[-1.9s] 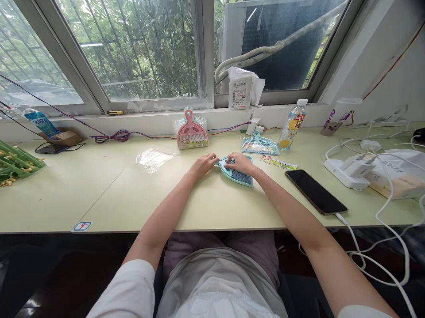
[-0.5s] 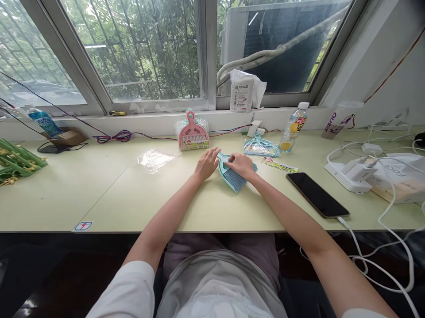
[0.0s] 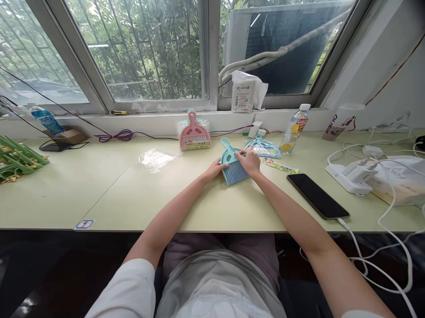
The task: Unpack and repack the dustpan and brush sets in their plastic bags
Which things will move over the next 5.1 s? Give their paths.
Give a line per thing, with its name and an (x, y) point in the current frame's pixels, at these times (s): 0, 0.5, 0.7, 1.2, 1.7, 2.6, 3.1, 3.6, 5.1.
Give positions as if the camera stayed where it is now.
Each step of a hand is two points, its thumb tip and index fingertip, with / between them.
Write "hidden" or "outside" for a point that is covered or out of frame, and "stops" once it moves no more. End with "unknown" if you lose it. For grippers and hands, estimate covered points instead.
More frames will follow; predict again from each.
teal dustpan and brush set: (233, 164) (213, 154) (213, 152) (207, 151) (210, 150) (219, 155) (219, 152) (220, 149) (225, 151)
colorful paper label strip: (281, 167) (280, 167) (269, 169) (244, 173) (229, 177) (221, 164) (220, 162) (223, 159) (227, 158)
left hand: (229, 165)/(230, 159) (202, 153)/(202, 152) (202, 153)/(202, 151) (195, 149)/(198, 149) (204, 151)/(200, 150) (217, 161)/(213, 154) (216, 160)/(211, 153) (217, 157)/(211, 149) (185, 157)/(184, 148)
right hand: (238, 152)/(238, 155) (253, 164)/(252, 165) (235, 170)/(232, 172) (244, 171)/(247, 166) (239, 177)/(232, 170) (230, 158)/(234, 159) (233, 158)/(239, 150) (226, 157)/(227, 157) (229, 157)/(231, 157)

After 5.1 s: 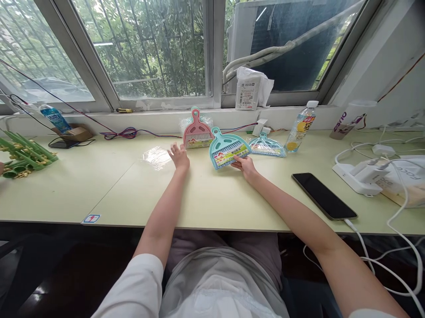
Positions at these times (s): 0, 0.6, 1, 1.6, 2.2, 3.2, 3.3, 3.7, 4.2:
teal dustpan and brush set: (228, 149) (230, 150) (237, 149) (227, 154) (222, 159) (226, 151) (227, 151) (229, 144) (226, 143)
colorful paper label strip: (231, 155) (233, 156) (239, 153) (232, 158) (228, 162) (230, 156) (230, 156) (232, 152) (231, 152)
clear plastic bag: (158, 157) (191, 136) (196, 151) (185, 155) (189, 145) (202, 138) (206, 135) (215, 126) (219, 129)
left hand: (188, 154)/(187, 146) (203, 149)/(208, 152) (203, 158)/(208, 159) (196, 159)/(200, 156) (196, 157)/(199, 145) (204, 156)/(217, 145) (207, 156)/(219, 146) (211, 148)/(212, 135) (213, 144)/(216, 143)
right hand: (233, 155)/(235, 155) (235, 156)/(237, 155) (242, 154)/(245, 154) (236, 157)/(236, 156) (230, 160)/(231, 159) (231, 155)/(233, 155) (231, 155)/(233, 155) (232, 151)/(234, 150) (233, 151)/(234, 152)

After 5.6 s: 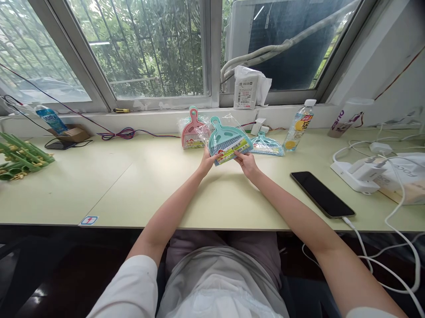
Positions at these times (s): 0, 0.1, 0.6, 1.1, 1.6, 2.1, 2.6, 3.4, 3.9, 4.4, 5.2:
clear plastic bag: (222, 132) (223, 132) (227, 134) (228, 135) (230, 134) (230, 134) (231, 135) (232, 138) (226, 139) (230, 140) (231, 141)
left hand: (223, 153)/(214, 138) (221, 153)/(214, 139) (223, 150)/(215, 139) (230, 156)/(216, 139) (229, 154)/(217, 141) (227, 152)/(214, 139) (229, 155)/(214, 140) (223, 151)/(227, 148) stops
right hand: (234, 151)/(237, 148) (234, 151)/(237, 148) (241, 148)/(243, 148) (241, 148)/(245, 148) (246, 144)/(245, 147) (245, 141)/(244, 143) (239, 148)/(244, 143) (239, 148)/(243, 143) (234, 150)/(237, 144) stops

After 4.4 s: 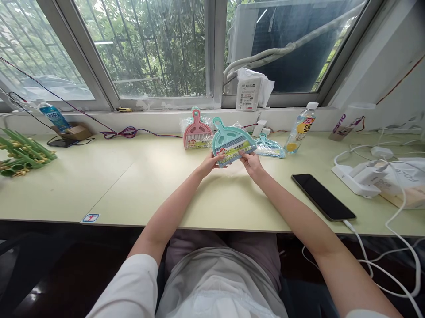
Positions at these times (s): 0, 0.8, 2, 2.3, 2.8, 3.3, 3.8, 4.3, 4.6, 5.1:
teal dustpan and brush set: (232, 143) (231, 143) (220, 142) (224, 145) (225, 145) (228, 144) (236, 143) (236, 141) (233, 140) (227, 141)
colorful paper label strip: (234, 151) (235, 150) (224, 147) (227, 150) (227, 152) (231, 151) (237, 151) (236, 151) (232, 150) (228, 153)
clear plastic bag: (232, 141) (233, 142) (222, 141) (226, 143) (226, 143) (229, 143) (236, 142) (236, 141) (233, 140) (227, 141)
left hand: (227, 156)/(226, 151) (226, 156)/(226, 151) (214, 152)/(215, 148) (216, 154)/(219, 150) (218, 157)/(222, 156) (220, 159)/(222, 155) (225, 154)/(216, 142) (224, 155)/(225, 157) (218, 149)/(218, 152) (222, 154)/(215, 148)
right hand: (239, 151)/(243, 146) (239, 150)/(242, 146) (253, 146)/(250, 139) (243, 149)/(240, 140) (244, 147)/(240, 147) (242, 149)/(243, 139) (249, 148)/(251, 146) (250, 148)/(251, 146) (246, 148)/(248, 147) (241, 149)/(244, 148)

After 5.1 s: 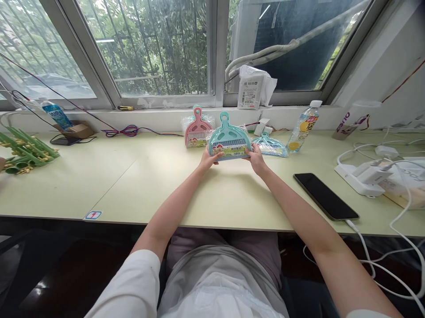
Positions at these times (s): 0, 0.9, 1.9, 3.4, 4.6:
teal dustpan and brush set: (229, 140) (231, 145) hidden (268, 143) (268, 143)
colorful paper label strip: (230, 151) (230, 156) hidden (267, 148) (267, 148)
clear plastic bag: (229, 140) (231, 145) hidden (268, 143) (268, 143)
pink dustpan and brush set: (198, 132) (198, 132) (198, 132) (198, 132) (218, 147)
colorful paper label strip: (197, 143) (197, 143) (197, 143) (197, 143) (221, 154)
clear plastic bag: (198, 129) (198, 129) (198, 129) (198, 129) (218, 146)
left hand: (224, 153)/(216, 146) (219, 152)/(219, 150) (217, 148)/(217, 150) (209, 150)/(206, 144) (207, 153)/(206, 148)

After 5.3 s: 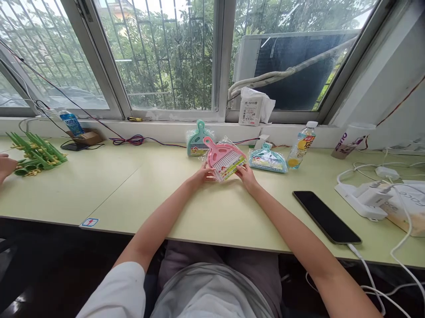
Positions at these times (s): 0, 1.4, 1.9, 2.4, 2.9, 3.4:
pink dustpan and brush set: (224, 158) (226, 163) (219, 172) (225, 178) (224, 185) (225, 183)
colorful paper label strip: (230, 168) (237, 168) (284, 163) (317, 188) stops
clear plastic bag: (223, 156) (179, 165) stops
left hand: (217, 168)/(214, 160) (205, 157)/(208, 156) (209, 161)/(212, 161) (212, 166)/(215, 169) (220, 172)/(221, 176) (219, 169)/(222, 174)
right hand: (236, 164)/(238, 164) (238, 165)/(241, 161) (289, 161)/(280, 160) unknown

